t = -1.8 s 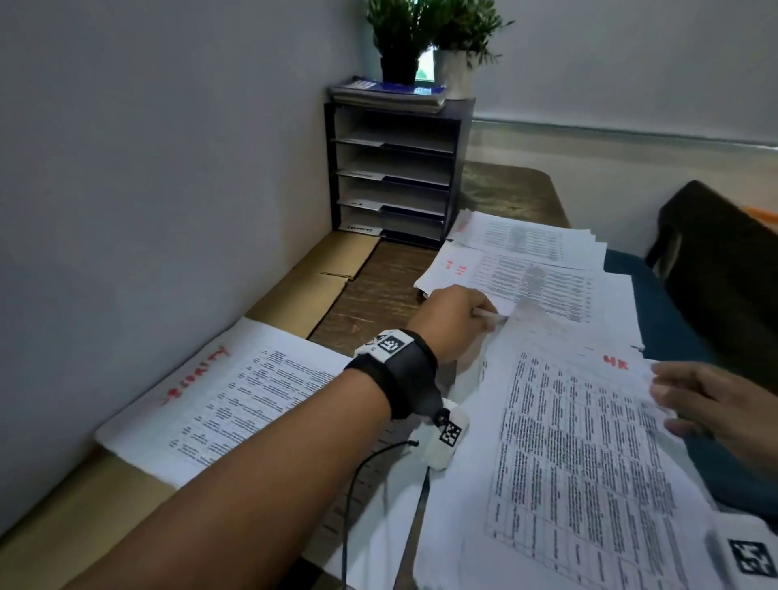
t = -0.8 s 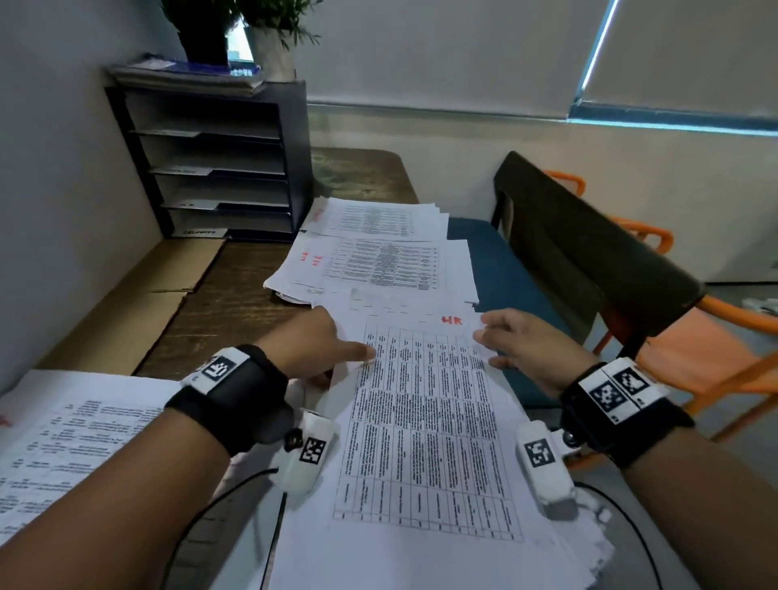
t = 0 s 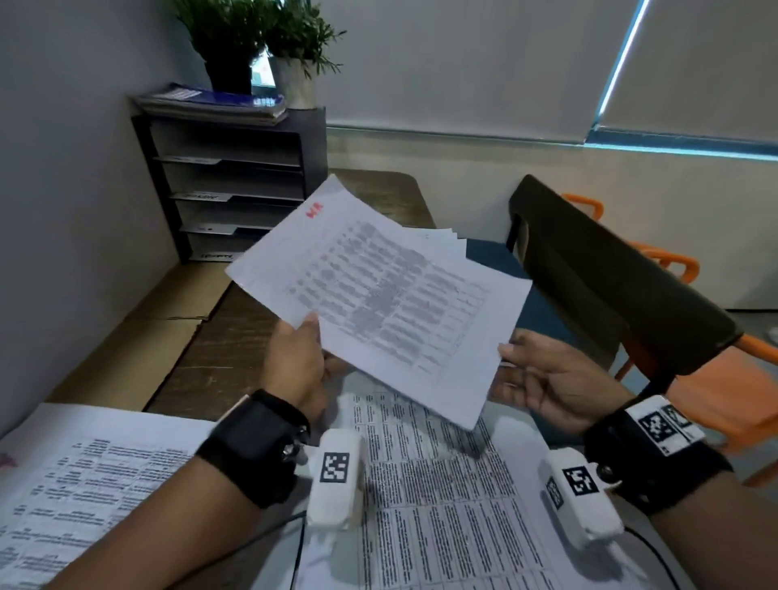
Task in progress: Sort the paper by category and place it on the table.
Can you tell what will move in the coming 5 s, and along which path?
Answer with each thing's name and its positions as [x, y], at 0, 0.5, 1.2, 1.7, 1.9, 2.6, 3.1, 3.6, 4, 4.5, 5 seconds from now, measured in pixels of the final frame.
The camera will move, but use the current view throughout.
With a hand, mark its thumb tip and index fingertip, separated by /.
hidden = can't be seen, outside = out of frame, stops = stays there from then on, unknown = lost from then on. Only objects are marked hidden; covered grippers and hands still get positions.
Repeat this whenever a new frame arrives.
printed sheet marked HR: [383, 298] [463, 218] [420, 256] [391, 300] stops
printed sheet marked ADMIN: [438, 499] [438, 499] [438, 499] [438, 499] [438, 499] [444, 484] [452, 443] [421, 376] [385, 305] [432, 212] [398, 248]
left hand: [316, 316]/[325, 298] [382, 359]/[361, 336] [370, 392]/[347, 346] [359, 399]/[337, 351] [355, 393]/[347, 355] [381, 343]/[357, 340] [338, 314]/[339, 333] [326, 301]/[339, 304] [286, 299]/[300, 293] [394, 373]/[383, 345] [393, 383]/[381, 343]
right hand: [495, 349]/[479, 340] [545, 262]/[543, 271] [502, 287]/[504, 292] [486, 282]/[500, 262] [484, 318]/[479, 309] [494, 402]/[500, 382] [531, 347]/[528, 353] [509, 369]/[499, 362] [470, 349]/[454, 326] [487, 254]/[488, 253] [455, 233]/[467, 234]

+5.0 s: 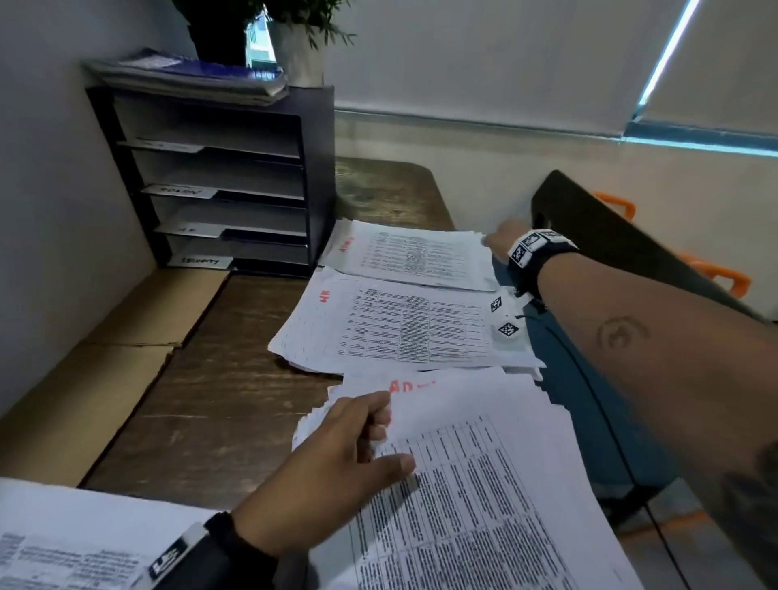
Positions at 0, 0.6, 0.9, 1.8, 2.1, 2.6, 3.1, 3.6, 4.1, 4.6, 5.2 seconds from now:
printed sheet marked HR: [456, 523] [456, 523] [447, 538] [440, 282] [450, 290] [435, 322] [431, 327] [426, 333] [419, 342] stops
printed sheet marked ADMIN: hidden hidden hidden [462, 589] [462, 589] [462, 589] [444, 526] [364, 408] [427, 289] [416, 240] [395, 311]
left hand: [413, 462]/[398, 401] [363, 466]/[325, 385] [310, 431]/[320, 418] [294, 332]/[282, 314] [375, 437]/[348, 386] [375, 446]/[371, 380] [321, 373]/[332, 363] [237, 307]/[250, 287] [341, 302]/[342, 291] [372, 368]/[366, 369] [366, 431]/[358, 390]
right hand: [484, 243]/[497, 243] [493, 370]/[486, 366] [503, 419]/[505, 397] [521, 336]/[531, 312] [537, 325]/[544, 319] [497, 356]/[498, 318] [497, 369]/[512, 320] [532, 373]/[529, 338] [541, 302]/[532, 290] [508, 240]/[507, 256] [448, 293]/[443, 295]

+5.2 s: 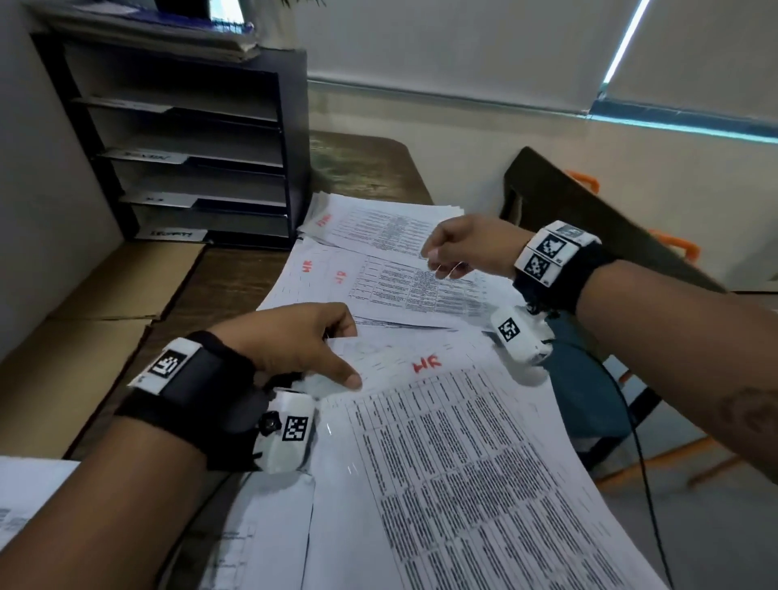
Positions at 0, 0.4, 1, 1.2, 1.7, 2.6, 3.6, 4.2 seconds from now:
printed sheet marked HR: [468, 487] [468, 487] [452, 451] [450, 391] [397, 271] [401, 303] stops
worn task list papers: hidden hidden hidden [471, 510] [471, 510] [471, 510] [412, 374] [187, 324]
left hand: [361, 388]/[351, 351] [349, 356]/[351, 340] [352, 355]/[339, 364] [312, 312]/[318, 316] [274, 303]/[282, 298] [379, 414]/[373, 363] [335, 298]/[323, 292] [102, 308]/[100, 306]
right hand: [433, 256]/[428, 259] [407, 384]/[385, 350] [441, 337]/[436, 294] [495, 292]/[520, 234] [509, 290]/[533, 255] [443, 383]/[430, 365] [471, 339]/[460, 316] [443, 375]/[441, 372]

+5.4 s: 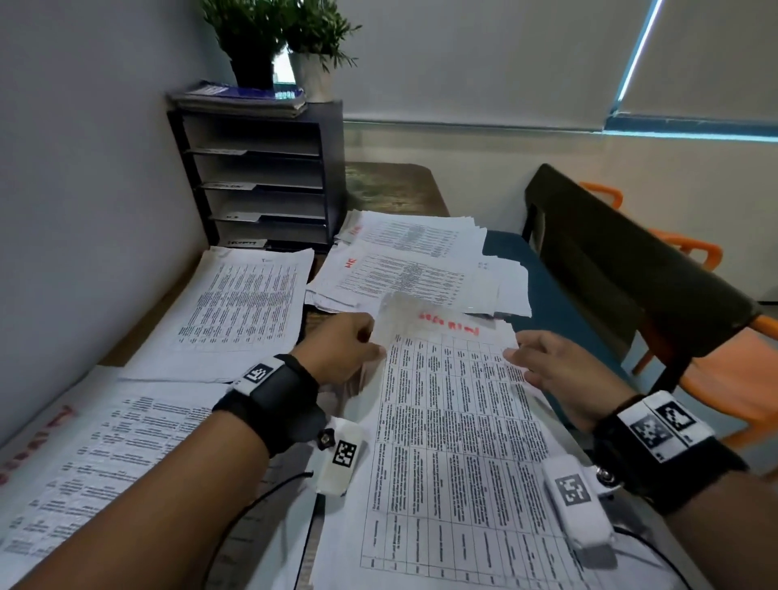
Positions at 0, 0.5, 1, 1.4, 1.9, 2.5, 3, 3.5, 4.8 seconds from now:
printed sheet marked SECURITY: [456, 444] [446, 414] [462, 374] [484, 354] [281, 410] [175, 468] stops
printed sheet marked TASKLIST: hidden hidden [367, 414] [367, 414] [367, 414] [367, 414] [441, 421] [432, 370] [284, 265]
left hand: [386, 350]/[369, 350] [368, 328]/[379, 322] [352, 298]/[367, 317] [357, 255]/[353, 262] [187, 266]/[155, 252] [338, 339]/[325, 328] [376, 341]/[363, 322] [364, 280]/[370, 281] [241, 256]/[247, 263]
right hand: [498, 346]/[507, 336] [496, 348]/[512, 334] [530, 336]/[515, 336] [546, 306]/[527, 300] [365, 343]/[362, 336] [425, 321]/[416, 322] [497, 355]/[490, 348] [499, 357]/[485, 336] [403, 289]/[394, 286]

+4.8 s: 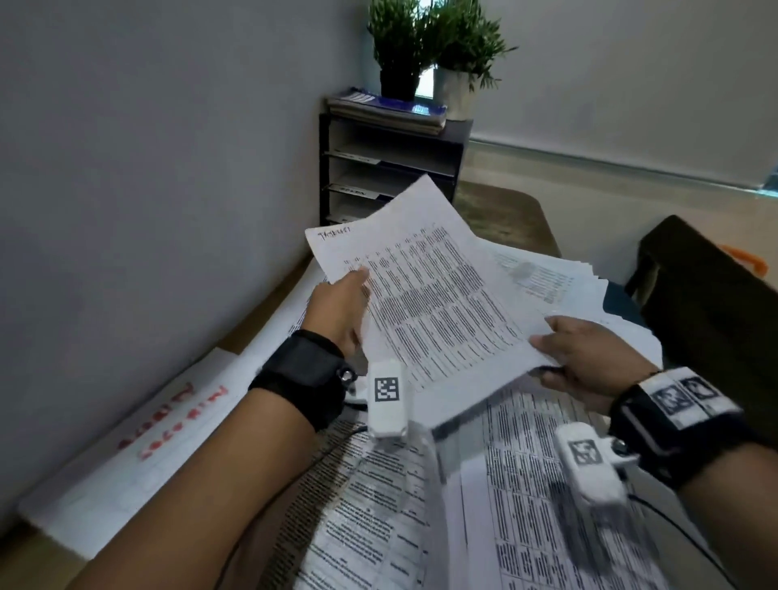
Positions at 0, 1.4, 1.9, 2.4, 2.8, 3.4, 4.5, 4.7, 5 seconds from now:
printed sheet marked TASKLIST: [432, 298] [337, 320] stops
printed sheet marked ADMIN: [547, 499] [582, 516] [584, 471] [551, 416] [563, 422] [583, 336] [536, 251] [527, 253] [521, 262]
left hand: [374, 271]/[373, 278] [479, 366]/[477, 375] [461, 348]/[460, 356] [425, 315]/[429, 317] [436, 420]/[425, 365] [394, 381]/[387, 349] [479, 287]/[479, 287] stops
right hand: [535, 342]/[523, 337] [672, 456]/[657, 443] [662, 484]/[632, 465] [654, 501]/[618, 475] [673, 508]/[640, 489] [699, 402]/[667, 390] [601, 303]/[598, 297] [598, 287]/[596, 286] [582, 277]/[596, 269]

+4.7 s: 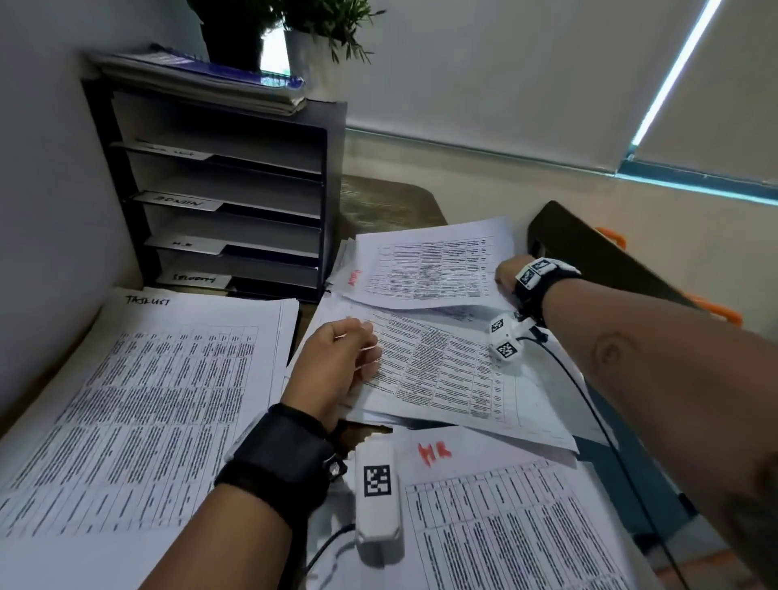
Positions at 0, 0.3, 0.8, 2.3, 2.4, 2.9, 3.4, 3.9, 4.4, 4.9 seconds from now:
printed sheet marked ADMIN: [428, 265] [421, 277] [450, 310] stops
printed sheet marked HR: [498, 541] [498, 541] [498, 541] [438, 376] [443, 352] [442, 432] stops
printed sheet with faint heading: hidden hidden hidden outside outside outside outside [502, 589] [413, 450] [222, 393]
left hand: [371, 324]/[368, 321] [372, 325]/[370, 325] [415, 363]/[409, 370] [295, 378]/[292, 380] [324, 415]/[323, 410] [421, 501]/[411, 425] [423, 492]/[411, 443] [405, 398]/[388, 405] [234, 339]/[232, 345] [102, 472]/[110, 428]
right hand: [507, 294]/[505, 293] [490, 285]/[502, 273] [451, 433]/[426, 416] [519, 319]/[505, 309] [505, 287]/[494, 280] [474, 290]/[462, 264] [454, 451]/[434, 446] [477, 452]/[467, 375] [493, 437]/[480, 423] [377, 398]/[375, 371]

